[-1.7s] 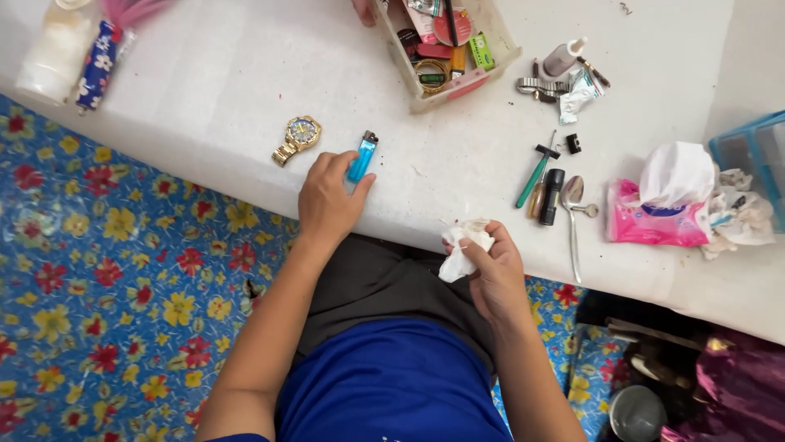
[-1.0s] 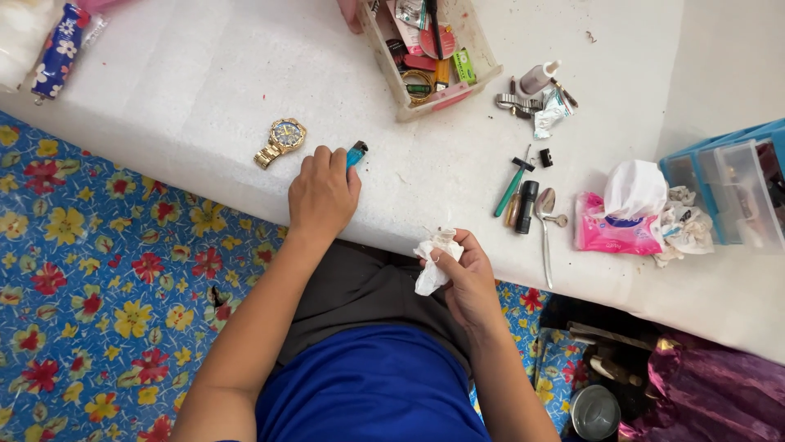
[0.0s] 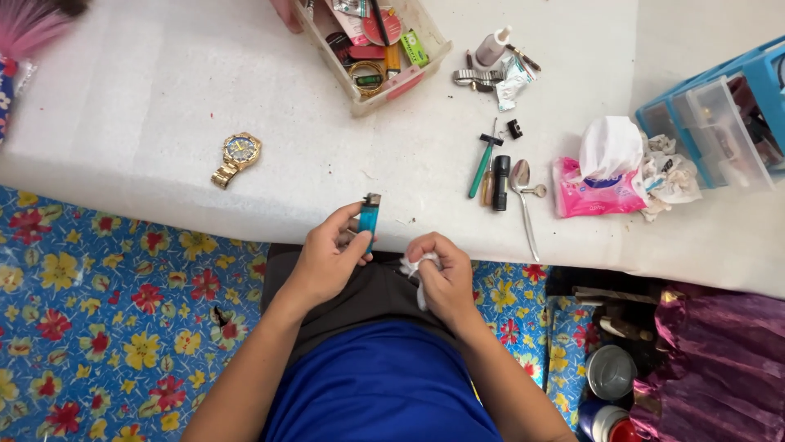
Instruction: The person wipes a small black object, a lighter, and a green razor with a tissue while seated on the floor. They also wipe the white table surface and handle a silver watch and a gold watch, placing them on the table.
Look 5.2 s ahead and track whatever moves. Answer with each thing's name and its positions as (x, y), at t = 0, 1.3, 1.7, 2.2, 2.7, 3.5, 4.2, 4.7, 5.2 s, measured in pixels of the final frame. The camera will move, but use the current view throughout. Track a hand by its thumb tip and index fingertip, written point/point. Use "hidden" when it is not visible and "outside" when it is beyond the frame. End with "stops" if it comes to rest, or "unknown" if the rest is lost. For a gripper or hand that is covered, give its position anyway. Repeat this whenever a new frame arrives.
blue lighter: (368, 221) hidden hidden (390, 226) (396, 219) (353, 215) (338, 234) (360, 235) (357, 232)
crumpled white tissue: (420, 269) (378, 238) (378, 243) (375, 239) (371, 238) (410, 259) (412, 246) (392, 257) (387, 261)
left hand: (366, 234)/(367, 207) (381, 246)/(397, 246) (379, 250)/(397, 250) (381, 244)/(397, 224) (374, 246)/(396, 211) (352, 214)/(365, 213) (326, 204)/(347, 246) (347, 221)/(352, 259) (341, 225)/(352, 258)
right hand: (423, 262)/(410, 263) (394, 252)/(383, 230) (394, 258)/(382, 237) (395, 253)/(379, 233) (387, 257)/(365, 247) (418, 250)/(408, 246) (422, 241)/(428, 222) (400, 251)/(405, 228) (390, 253)/(397, 234)

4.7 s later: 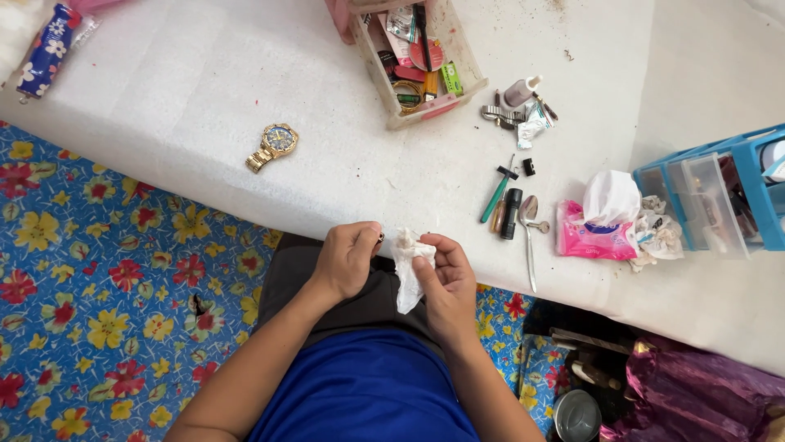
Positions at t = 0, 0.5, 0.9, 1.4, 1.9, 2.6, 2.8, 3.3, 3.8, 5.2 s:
blue lighter: (377, 239) (374, 237) (368, 232) (362, 229) (365, 229) (368, 229) (369, 230) (371, 229) (372, 241) (363, 232)
crumpled white tissue: (410, 264) (405, 267) (411, 269) (441, 298) (482, 351) (477, 329) (487, 350) (461, 278) (430, 251) (412, 254)
left hand: (373, 222)/(371, 259) (367, 225)/(370, 259) (358, 214)/(373, 249) (352, 209)/(374, 243) (356, 209)/(377, 243) (361, 206)/(377, 243) (362, 207)/(379, 242) (365, 210)/(380, 242) (421, 247)/(388, 251) (403, 240)/(376, 238)
right hand: (419, 259)/(425, 238) (410, 259)/(417, 243) (415, 259)/(422, 244) (446, 283)/(451, 264) (488, 333)/(485, 311) (485, 312)/(481, 293) (496, 337)/(495, 318) (473, 273)/(488, 264) (429, 250)/(447, 250) (412, 252)/(421, 239)

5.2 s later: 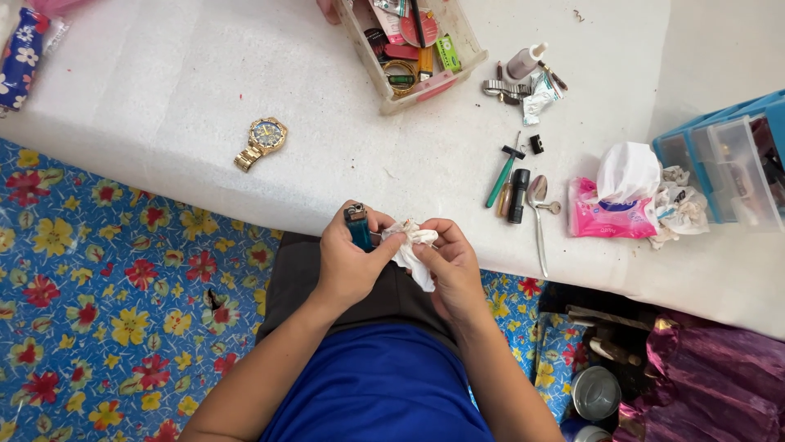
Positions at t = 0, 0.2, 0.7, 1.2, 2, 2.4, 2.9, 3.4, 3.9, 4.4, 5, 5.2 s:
blue lighter: (359, 228) (359, 225) (356, 224) (350, 216) (368, 227) (353, 227) (378, 250) (359, 225) (401, 271) (374, 219) (387, 231) (388, 214)
crumpled white tissue: (412, 248) (413, 249) (411, 253) (413, 249) (426, 246) (406, 248) (412, 243) (405, 243) (411, 229) (424, 229) (401, 217) (410, 207)
left hand: (402, 235)/(373, 234) (406, 234)/(377, 230) (401, 235)/(373, 228) (400, 234)/(364, 218) (406, 245)/(379, 239) (391, 231)/(368, 236) (392, 241)/(387, 252) (398, 237)/(374, 233) (413, 241)/(402, 256) (373, 228)/(385, 220) (380, 234)/(404, 205) (381, 222)/(405, 190)
right hand: (412, 245)/(422, 231) (411, 248)/(420, 232) (404, 250)/(415, 240) (407, 244)/(418, 234) (422, 235)/(427, 228) (410, 242)/(414, 226) (426, 234)/(416, 219) (411, 249)/(407, 218) (411, 238)/(412, 214) (431, 231)/(436, 212) (411, 226)/(404, 212) (415, 215)/(414, 198)

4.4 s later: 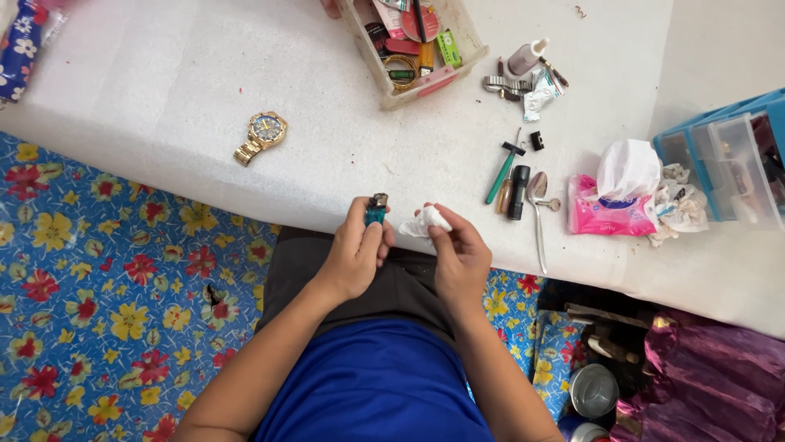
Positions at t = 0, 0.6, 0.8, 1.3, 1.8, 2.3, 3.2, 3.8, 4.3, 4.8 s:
blue lighter: (375, 214) (388, 225) (389, 209) (396, 187) (391, 177) (389, 180) (397, 174) (403, 157) (406, 163) (409, 168)
crumpled white tissue: (424, 223) (402, 211) (411, 201) (416, 184) (398, 184) (390, 188) (388, 188) (404, 174) (397, 176) (400, 181)
left hand: (374, 223)/(386, 215) (381, 229)/(405, 200) (382, 217)/(406, 185) (395, 176)/(419, 160) (384, 170)/(409, 159) (382, 167)/(412, 155) (384, 172)/(416, 164) (394, 180)/(395, 140) (398, 184)/(411, 169) (397, 190)/(409, 166)
right hand: (432, 226)/(437, 207) (412, 220)/(405, 206) (416, 209)/(415, 192) (419, 197)/(419, 178) (401, 197)/(399, 179) (390, 200)/(390, 185) (390, 200)/(387, 186) (408, 187)/(406, 167) (405, 188)/(400, 168) (404, 192)/(396, 171)

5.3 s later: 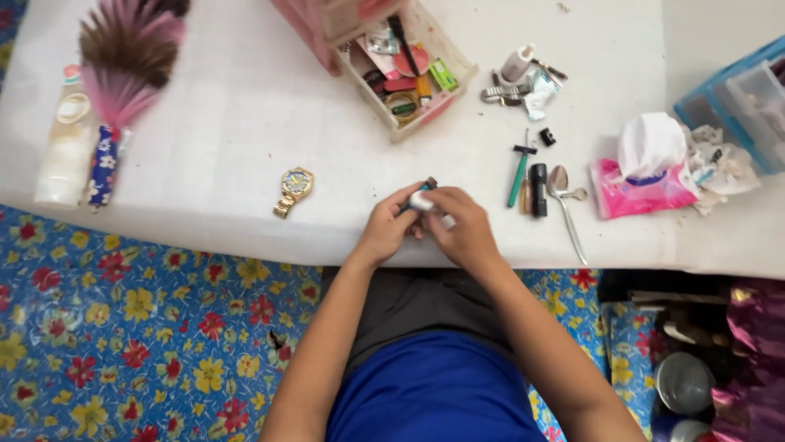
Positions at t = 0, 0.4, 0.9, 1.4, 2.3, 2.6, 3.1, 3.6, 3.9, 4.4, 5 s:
blue lighter: (416, 196) (414, 202) (414, 198) (415, 201) (418, 200) (419, 200) (359, 82) (396, 70) stops
crumpled white tissue: (422, 203) (433, 193) (424, 199) (426, 199) (441, 215) (458, 235) (470, 239) (491, 245) (507, 248) (527, 248) (526, 254)
left hand: (418, 212)/(424, 182) (415, 212)/(423, 183) (412, 213)/(422, 183) (408, 214)/(423, 185) (416, 221)/(431, 185) (425, 215)/(422, 202) (372, 93)/(377, 71) (431, 165)/(434, 156) (478, 147)/(470, 145) (487, 103)/(497, 111) (530, 108)/(527, 108)
right hand: (428, 211)/(420, 194) (437, 201)/(432, 187) (430, 208)/(425, 192) (436, 208)/(424, 192) (444, 226)/(443, 210) (460, 244)/(460, 235) (471, 250)/(477, 234) (492, 254)/(498, 237) (506, 256)/(513, 240) (530, 256)/(533, 242) (523, 261)/(529, 245)

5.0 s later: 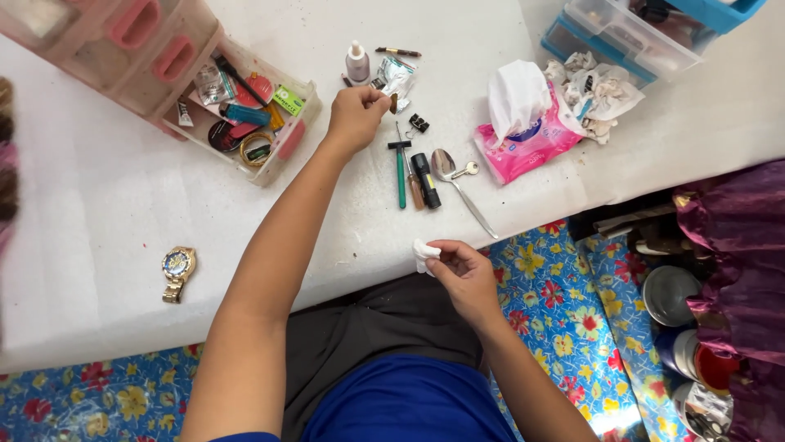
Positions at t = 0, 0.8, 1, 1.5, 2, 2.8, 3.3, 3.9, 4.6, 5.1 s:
crumpled white tissue: (426, 254) (544, 211) (534, 210) (507, 213) (498, 215) (437, 233) (390, 253) (383, 272) (399, 202) (381, 189)
silver watch: (375, 85) (375, 85) (375, 85) (375, 85) (359, 140) (324, 195) (194, 276) (218, 263) (205, 251) (205, 251)
small white sachet: (401, 96) (401, 96) (401, 96) (401, 96) (387, 110) (356, 137) stops
left hand: (389, 102)/(389, 103) (536, 127)/(534, 123) (448, 123)/(439, 139) (356, 110)/(343, 88) (353, 164)/(345, 137) (315, 196)/(327, 198) (203, 277)/(196, 260) (211, 256)/(177, 225) (277, 270)/(263, 284) (277, 285)/(272, 295)
right hand: (424, 262)/(427, 244) (538, 218)/(552, 200) (530, 219)/(543, 200) (510, 218)/(517, 202) (499, 223)/(510, 204) (442, 234)/(443, 213) (395, 253)/(391, 231) (385, 273)/(377, 255) (395, 199)/(395, 187) (376, 195)/(384, 185)

